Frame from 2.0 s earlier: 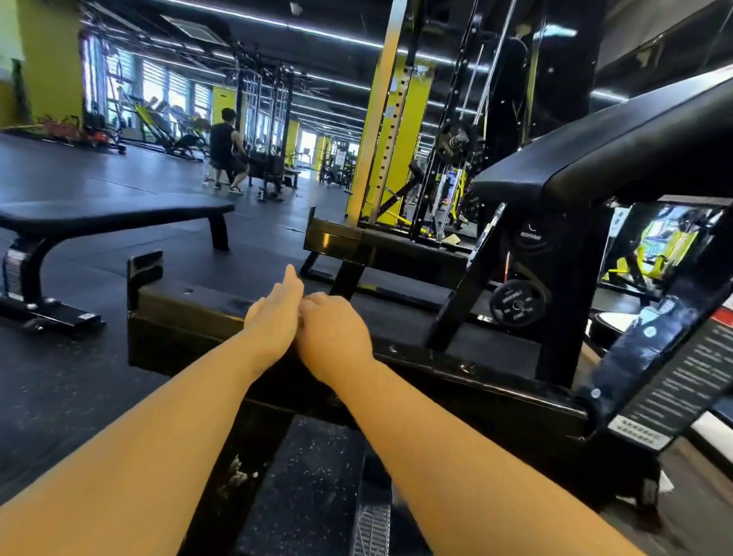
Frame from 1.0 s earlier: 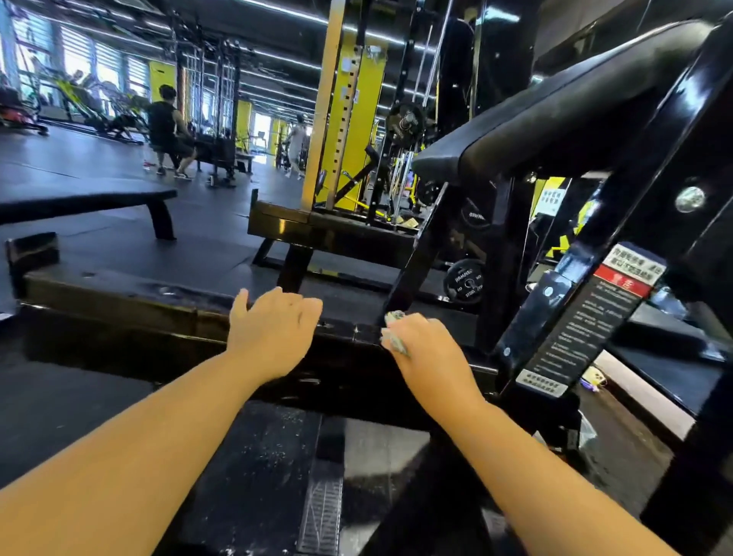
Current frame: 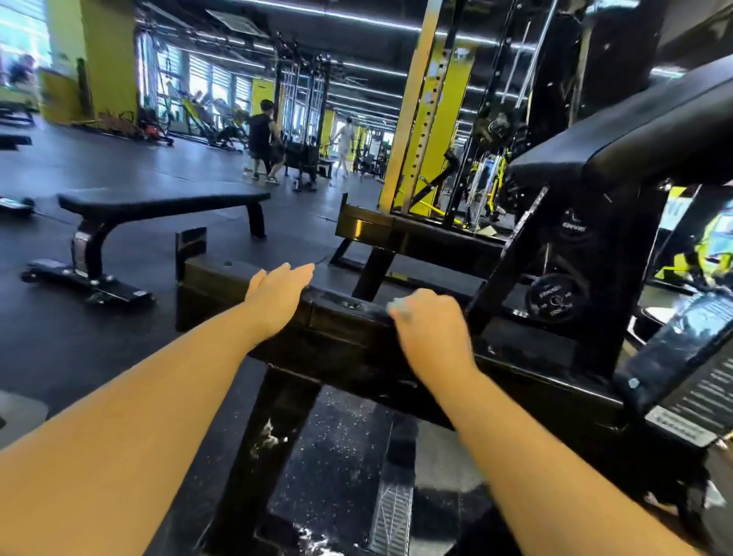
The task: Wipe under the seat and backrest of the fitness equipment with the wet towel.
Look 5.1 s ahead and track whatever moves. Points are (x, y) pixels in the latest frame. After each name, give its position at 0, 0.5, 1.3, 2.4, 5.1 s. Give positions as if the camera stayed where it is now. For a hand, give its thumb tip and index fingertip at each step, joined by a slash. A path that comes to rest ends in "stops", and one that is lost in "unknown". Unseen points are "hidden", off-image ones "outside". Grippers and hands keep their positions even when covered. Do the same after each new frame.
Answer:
green towel: (400, 306) (454, 351) (431, 381) (500, 396) hidden
left hand: (298, 275)/(303, 266) (296, 270)/(303, 247) (322, 355)/(312, 311) (368, 376)/(357, 335) unknown
right hand: (404, 310)/(399, 320) (436, 363)/(434, 341) (442, 409)/(419, 369) (456, 406)/(486, 369) unknown

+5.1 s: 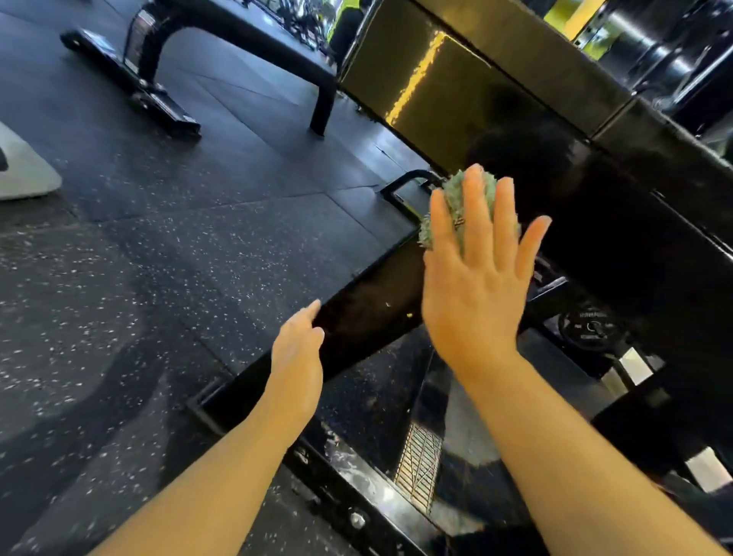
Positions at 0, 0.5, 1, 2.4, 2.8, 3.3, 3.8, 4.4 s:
green towel: hidden hidden (384, 356) (318, 416) (411, 531) (379, 494) outside hidden

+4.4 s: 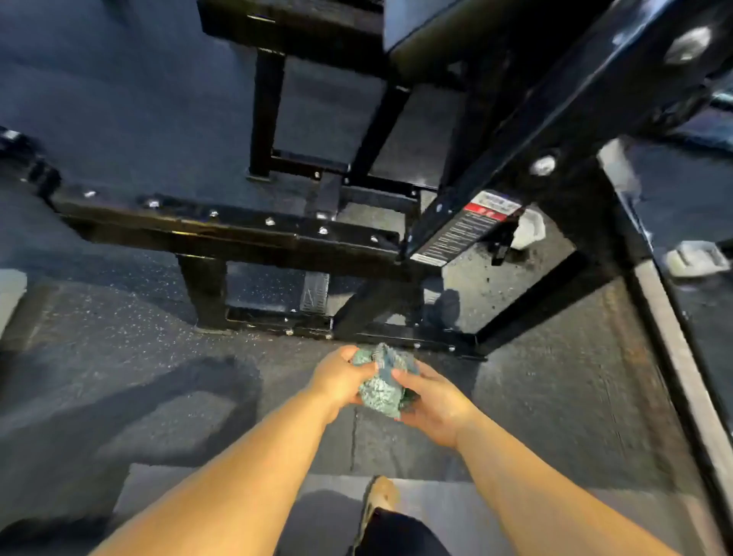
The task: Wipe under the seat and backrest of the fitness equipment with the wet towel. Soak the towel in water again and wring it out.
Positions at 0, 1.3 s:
green towel: (384, 379) (719, 255)
left hand: (378, 368)/(376, 362) (714, 245)/(695, 244)
right hand: (387, 370)/(378, 363) (730, 253)/(721, 251)

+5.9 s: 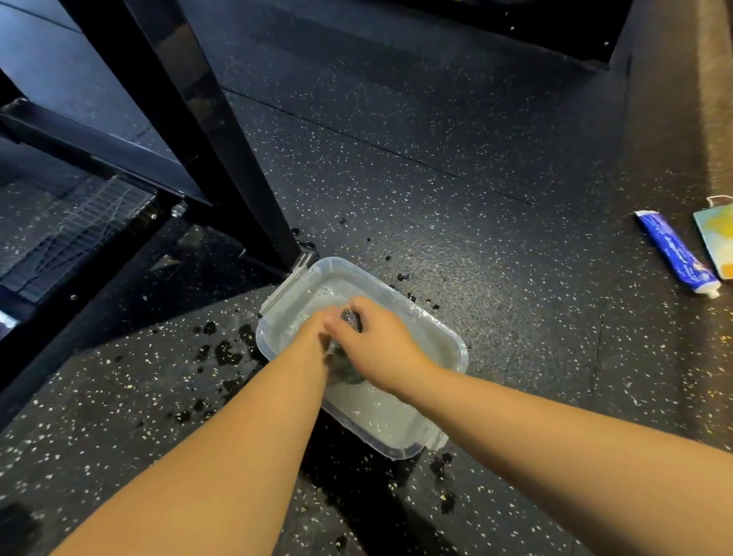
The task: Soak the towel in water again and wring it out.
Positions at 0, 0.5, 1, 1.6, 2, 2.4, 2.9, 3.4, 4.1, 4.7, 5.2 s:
green towel: (347, 338) (352, 347) (351, 330) (390, 310) (392, 299) (393, 285) (363, 301) (344, 311) hidden hidden (425, 265)
right hand: (322, 317)/(337, 331) (360, 332)/(371, 324) (329, 305)/(338, 321) (381, 294)/(382, 280) (391, 381)/(387, 380) (358, 330)/(357, 277) (363, 284)/(355, 286) (347, 333)/(333, 301) (366, 335)/(353, 327) (366, 373)/(371, 357) (425, 279)/(436, 243)

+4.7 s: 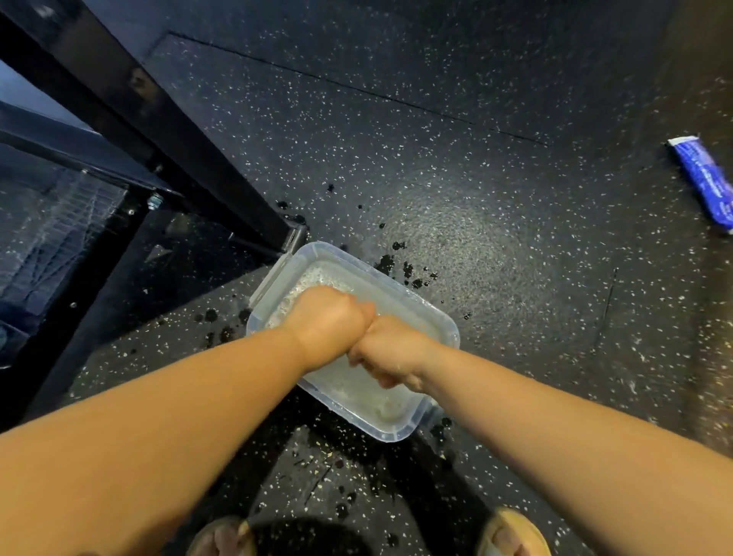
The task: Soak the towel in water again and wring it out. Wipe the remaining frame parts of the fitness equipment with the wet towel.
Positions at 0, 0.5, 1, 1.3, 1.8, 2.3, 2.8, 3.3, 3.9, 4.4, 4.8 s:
left hand: (350, 316)/(358, 307) (367, 308)/(372, 285) unknown
right hand: (357, 364)/(359, 351) (383, 308)/(403, 252) unknown

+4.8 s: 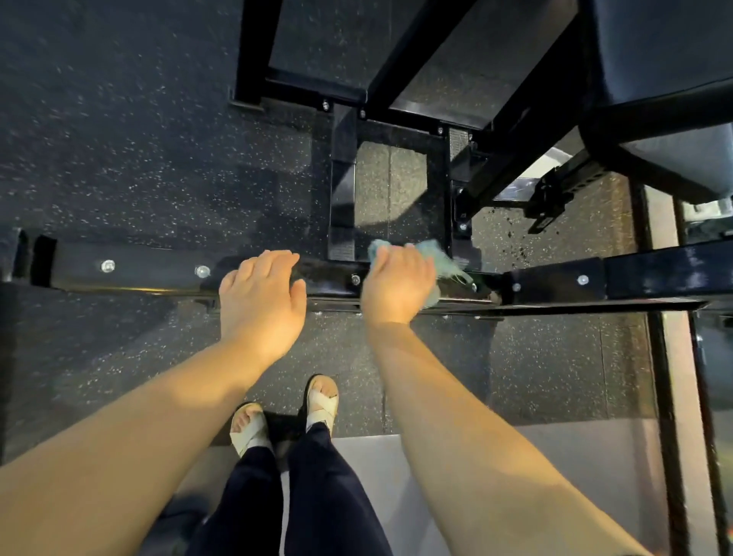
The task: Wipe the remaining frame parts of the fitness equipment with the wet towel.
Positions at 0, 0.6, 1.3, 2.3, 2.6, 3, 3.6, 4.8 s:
green towel: (421, 267) (357, 254) (408, 267) (473, 266) (494, 267) (535, 271) (525, 281) (354, 284)
left hand: (297, 274)/(293, 246) (136, 295)/(126, 263) (226, 287)/(221, 265) (520, 269)/(501, 249) (534, 264)/(521, 251) (566, 254)/(551, 233) (545, 270)/(524, 251) (295, 293)/(283, 261)
right hand: (393, 248)/(381, 265) (344, 259)/(345, 273) (416, 276)/(412, 269) (512, 272)/(512, 273) (578, 323)/(573, 318) (598, 306)/(591, 301) (590, 299)/(574, 303) (321, 294)/(335, 249)

